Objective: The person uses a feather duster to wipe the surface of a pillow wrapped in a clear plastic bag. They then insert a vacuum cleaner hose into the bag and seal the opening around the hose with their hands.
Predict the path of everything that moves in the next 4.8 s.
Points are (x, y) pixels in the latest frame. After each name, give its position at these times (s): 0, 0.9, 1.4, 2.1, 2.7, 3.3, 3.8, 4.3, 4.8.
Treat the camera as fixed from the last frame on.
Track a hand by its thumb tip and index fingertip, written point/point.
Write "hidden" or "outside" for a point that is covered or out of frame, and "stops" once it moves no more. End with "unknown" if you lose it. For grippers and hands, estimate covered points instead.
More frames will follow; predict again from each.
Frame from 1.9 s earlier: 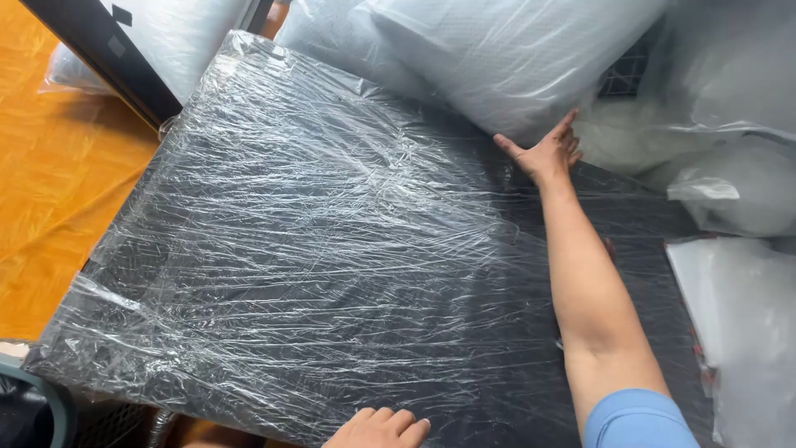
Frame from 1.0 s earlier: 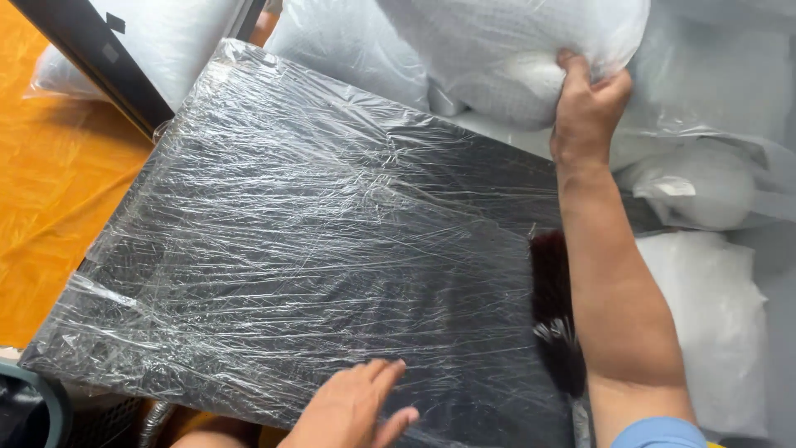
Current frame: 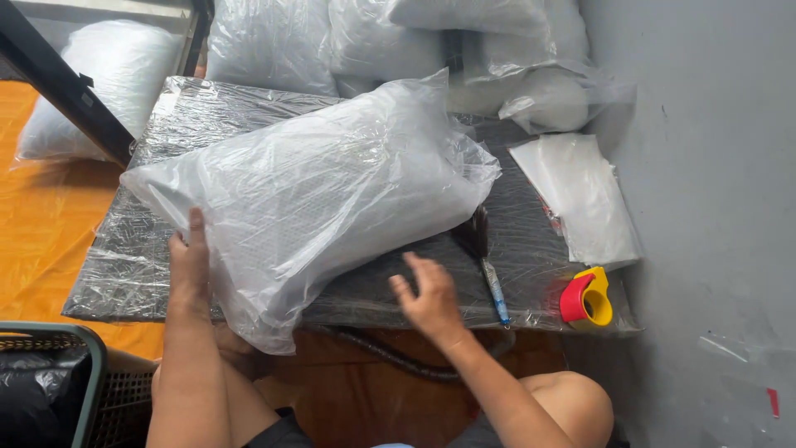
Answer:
white pillow in clear plastic bag: (323, 193) (326, 192) (359, 205) (355, 205) (382, 195) (355, 190) (337, 198) (337, 188) (340, 189)
dark feather duster: (476, 243) (516, 157) (574, 165) (466, 196) (513, 131) (501, 112) (444, 86) (474, 92) (451, 89)
left hand: (201, 200)/(186, 228) (215, 207)/(201, 227) (258, 205)/(232, 221) (245, 195)/(234, 211) (400, 176)/(402, 163) (413, 192)/(412, 174) (414, 200)/(417, 187) stops
right hand: (394, 278)/(404, 256) (473, 202)/(485, 215) (529, 234)/(531, 251) (494, 271)/(500, 255) (488, 213)/(504, 213) (471, 193)/(490, 197) (412, 170)/(438, 171) (432, 165)/(446, 165) (421, 170)/(440, 168)

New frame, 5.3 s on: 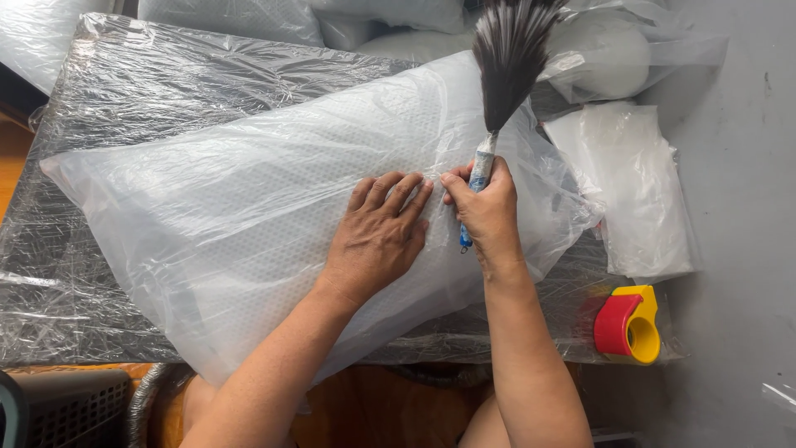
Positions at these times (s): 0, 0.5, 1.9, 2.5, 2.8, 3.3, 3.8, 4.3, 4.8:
white pillow in clear plastic bag: (317, 209) (318, 209) (324, 210) (335, 227) (335, 227) (342, 257) (336, 245) (321, 262) (325, 256)
dark feather duster: (510, 60) (494, 57) (488, 55) (463, 77) (333, 204) (523, 153) (309, 287) (480, 178) (539, 182)
left hand: (423, 225)/(426, 188) (422, 226)/(429, 191) (426, 226)/(417, 196) (430, 221)/(411, 183) (277, 172)/(246, 144) (216, 231)/(157, 204) (132, 198)/(178, 199) (170, 215)/(150, 196) (211, 215)/(192, 193)
right hand: (445, 173)/(465, 169) (435, 177)/(474, 176) (432, 176)/(480, 171) (476, 184)/(506, 155) (415, 312)/(402, 271) (576, 253)/(565, 228) (377, 422)/(370, 372) (520, 307)/(525, 274) (567, 287)/(570, 276)

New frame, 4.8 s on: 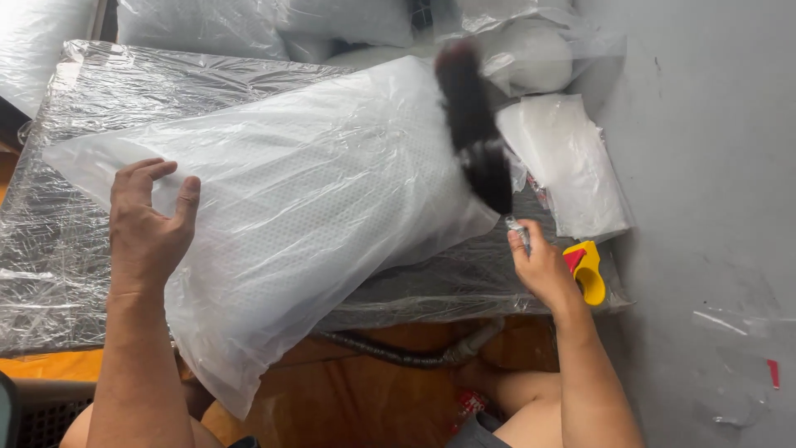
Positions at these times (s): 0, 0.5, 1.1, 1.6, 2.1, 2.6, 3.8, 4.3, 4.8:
white pillow in clear plastic bag: (292, 199) (292, 205) (275, 194) (286, 202) (296, 196) (307, 193) (333, 205) (330, 178) (335, 188)
dark feather duster: (481, 152) (448, 76) (291, 168) (406, 127) (401, 149) (531, 154) (528, 257) (536, 200) (568, 144)
left hand: (193, 181)/(175, 165) (114, 151)/(112, 147) outside/(8, 147) (92, 154)/(90, 158) (213, 208)/(165, 179) (177, 201)/(116, 190) outside/(116, 161) (210, 202)/(165, 201) (192, 196)/(164, 200)
right hand: (512, 233)/(517, 228) (497, 182)/(509, 157) (381, 272)/(372, 231) (466, 240)/(470, 206) (479, 248)/(480, 219) (547, 221)/(575, 203) (585, 155)/(628, 100) (527, 220)/(546, 215) (562, 206)/(561, 218)

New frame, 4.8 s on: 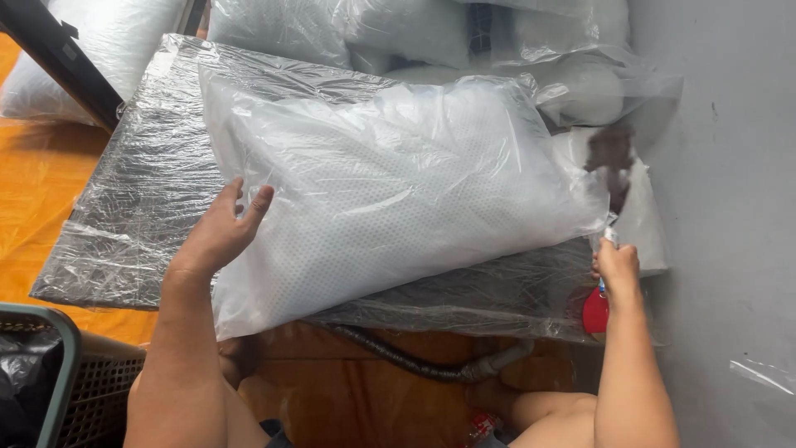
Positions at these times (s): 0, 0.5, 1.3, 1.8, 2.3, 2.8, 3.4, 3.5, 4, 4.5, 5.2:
white pillow in clear plastic bag: (392, 193) (392, 190) (389, 182) (404, 178) (378, 188) (378, 188) (378, 188) (379, 181) (386, 176) stops
dark feather duster: (613, 180) (399, 211) (301, 221) (343, 181) (475, 130) (373, 182) (468, 130) (458, 150) (592, 189) (508, 197) (616, 171)
left hand: (273, 182)/(239, 184) (251, 158)/(233, 158) (417, 252)/(407, 214) (417, 260)/(406, 230) (328, 205)/(320, 186) (117, 156)/(127, 162) (351, 225)/(326, 185) (376, 241)/(351, 193) (408, 264)/(412, 222) (366, 223)/(353, 177) (367, 269)/(354, 293)
right hand: (601, 241)/(597, 253) (488, 277)/(490, 241) (403, 314)/(390, 263) (434, 259)/(428, 218) (496, 222)/(515, 189) (468, 291)/(463, 247) (523, 236)/(526, 204) (531, 237)/(532, 209) (599, 244)/(609, 235) (536, 279)/(535, 285) (567, 245)/(588, 255)

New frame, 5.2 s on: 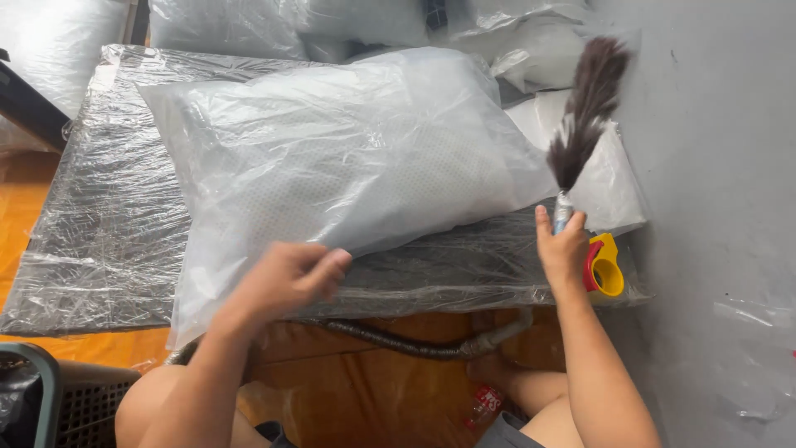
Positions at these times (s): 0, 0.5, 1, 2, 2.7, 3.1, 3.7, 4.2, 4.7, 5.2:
white pillow in clear plastic bag: (348, 162) (341, 153) (329, 170) (338, 184) (339, 192) (344, 195) (349, 178) (324, 198) (328, 205) (339, 190)
dark feather duster: (581, 131) (517, 101) (484, 115) (451, 147) (391, 159) (382, 169) (341, 249) (389, 150) (419, 112) (284, 309)
left hand: (334, 258)/(325, 285) (329, 253)/(299, 241) (259, 161)/(223, 173) (362, 267)/(324, 200) (313, 334)/(316, 348) (326, 344)/(330, 357) (301, 332)/(302, 328) (217, 348)/(242, 349) (307, 343)/(310, 342) (316, 341)/(324, 342)
right hand: (541, 211)/(562, 219) (525, 198)/(543, 192) (463, 239)/(472, 230) (483, 236)/(505, 250) (463, 251)/(462, 224) (452, 277)/(448, 247) (439, 287)/(437, 264) (467, 242)/(471, 236) (475, 224)/(477, 204) (407, 330)/(388, 294)

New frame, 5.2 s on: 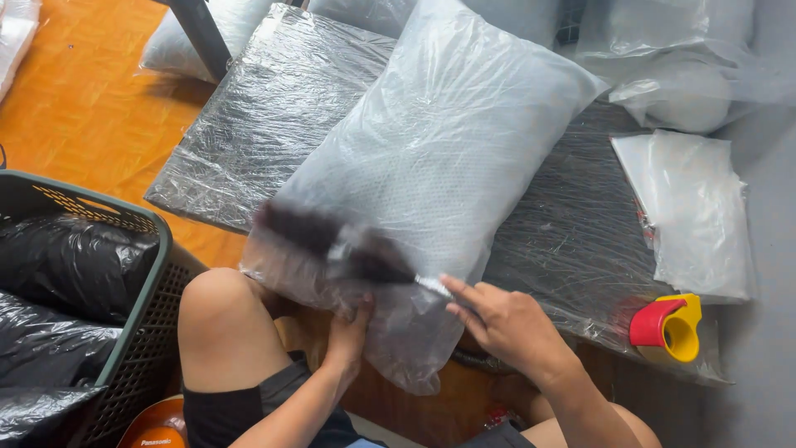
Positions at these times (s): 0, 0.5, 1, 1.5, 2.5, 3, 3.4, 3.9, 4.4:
white pillow in clear plastic bag: (429, 168) (430, 175) (419, 188) (412, 178) (402, 168) (423, 173) (415, 194) stops
dark feather duster: (354, 251) (411, 198) (498, 161) (360, 149) (539, 77) (460, 269) (504, 240) (428, 271) (400, 272)
left hand: (368, 295)/(373, 300) (362, 294)/(370, 301) (384, 329)/(349, 333) (428, 269)/(400, 267) (372, 176)/(358, 180) (301, 182)/(295, 193) (298, 226)/(287, 243) (307, 275)/(305, 273) (303, 284)/(303, 277)
right hand: (455, 309)/(447, 270) (510, 294)/(504, 265) (556, 258)/(570, 233) (473, 231)/(462, 201) (585, 170)/(604, 158) (533, 366)/(532, 339) (546, 379)/(549, 350) (503, 379)/(510, 348) (480, 368)/(483, 348)

